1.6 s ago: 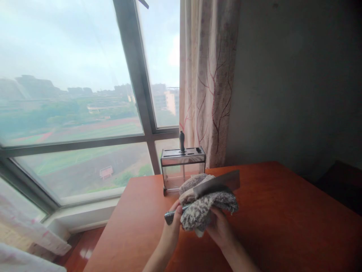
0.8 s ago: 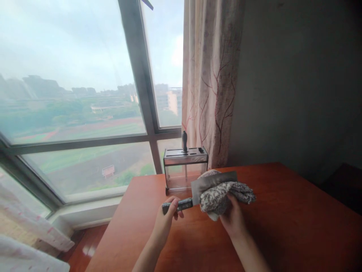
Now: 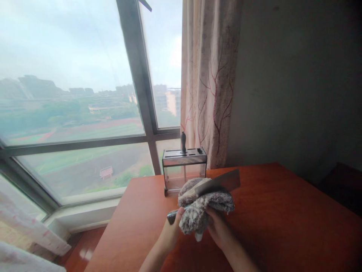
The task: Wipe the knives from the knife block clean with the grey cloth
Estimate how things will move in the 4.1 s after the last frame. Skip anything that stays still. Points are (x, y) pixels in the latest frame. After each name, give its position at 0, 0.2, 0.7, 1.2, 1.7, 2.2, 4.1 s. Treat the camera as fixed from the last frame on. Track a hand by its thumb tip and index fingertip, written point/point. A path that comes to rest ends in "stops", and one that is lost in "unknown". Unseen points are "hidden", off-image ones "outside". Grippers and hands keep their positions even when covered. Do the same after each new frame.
steel cleaver with black handle: (208, 189) (203, 189) (192, 192) (174, 196) (175, 197) (180, 195) (167, 196)
fluffy grey cloth: (203, 207) (211, 199) (226, 192) (210, 218) (211, 214) (222, 198) (204, 225)
left hand: (184, 208)/(189, 218) (179, 204)/(187, 221) (168, 199)/(178, 203) (155, 196)/(160, 202) (159, 199)/(165, 204) (162, 198)/(168, 203) (149, 194)/(149, 205)
right hand: (204, 206)/(204, 196) (214, 196)/(212, 193) (229, 190)/(225, 187) (210, 212)/(207, 203) (213, 206)/(211, 199) (223, 198)/(223, 191) (210, 222)/(205, 209)

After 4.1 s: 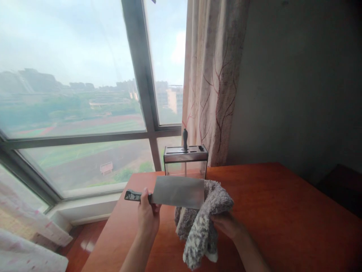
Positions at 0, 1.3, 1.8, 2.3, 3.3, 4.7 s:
steel cleaver with black handle: (169, 191) (172, 204) (177, 222) (183, 231) (171, 223) (173, 225)
fluffy grey cloth: (204, 221) (212, 224) (205, 237) (199, 225) (190, 231) (192, 229)
left hand: (150, 189)/(150, 200) (154, 188)/(157, 201) (164, 190)/(167, 205) (177, 197)/(179, 212) (157, 192)/(163, 204) (164, 193)/(169, 206)
right hand: (210, 217)/(205, 206) (206, 217)/(201, 199) (198, 237)/(189, 216) (190, 221)/(188, 201) (181, 232)/(179, 212) (185, 234)/(181, 215)

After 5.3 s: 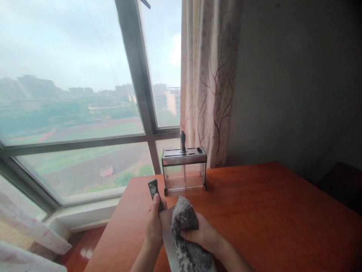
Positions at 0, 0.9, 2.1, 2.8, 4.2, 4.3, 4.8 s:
steel cleaver with black handle: (169, 230) (168, 198) (193, 193) (204, 194) (207, 188) (207, 190) (196, 195)
fluffy grey cloth: (188, 234) (208, 217) (220, 199) (210, 207) (206, 204) (207, 205) (194, 209)
left hand: (159, 195)/(164, 209) (153, 194)/(155, 204) (179, 206)/(187, 206) (196, 220)/(192, 234) (191, 214)/(190, 227) (192, 215)/(193, 226) (196, 221)/(192, 207)
right hand: (181, 238)/(177, 218) (209, 199)/(206, 197) (227, 189)/(221, 184) (215, 195)/(209, 194) (212, 198)/(205, 193) (213, 197)/(207, 193) (203, 206)/(200, 200)

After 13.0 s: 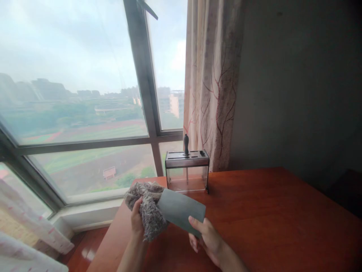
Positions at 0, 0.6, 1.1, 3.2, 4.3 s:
steel cleaver with black handle: (171, 206) (171, 219) (172, 203) stops
fluffy grey cloth: (148, 208) (149, 207) (151, 210) (159, 213) hidden
left hand: (145, 198)/(147, 197) (142, 196)/(145, 195) (148, 196)/(151, 195) (156, 196)/(161, 192) unknown
right hand: (190, 215)/(188, 232) (184, 236)/(190, 246) (191, 218)/(187, 237) (183, 233)/(190, 250) (190, 219)/(182, 246)

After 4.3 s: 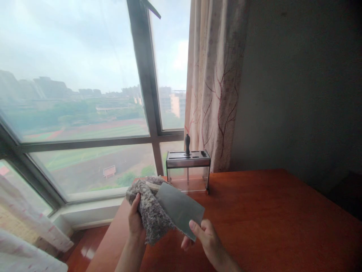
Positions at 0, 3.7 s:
right hand: (191, 220)/(182, 247) (181, 236)/(183, 260)

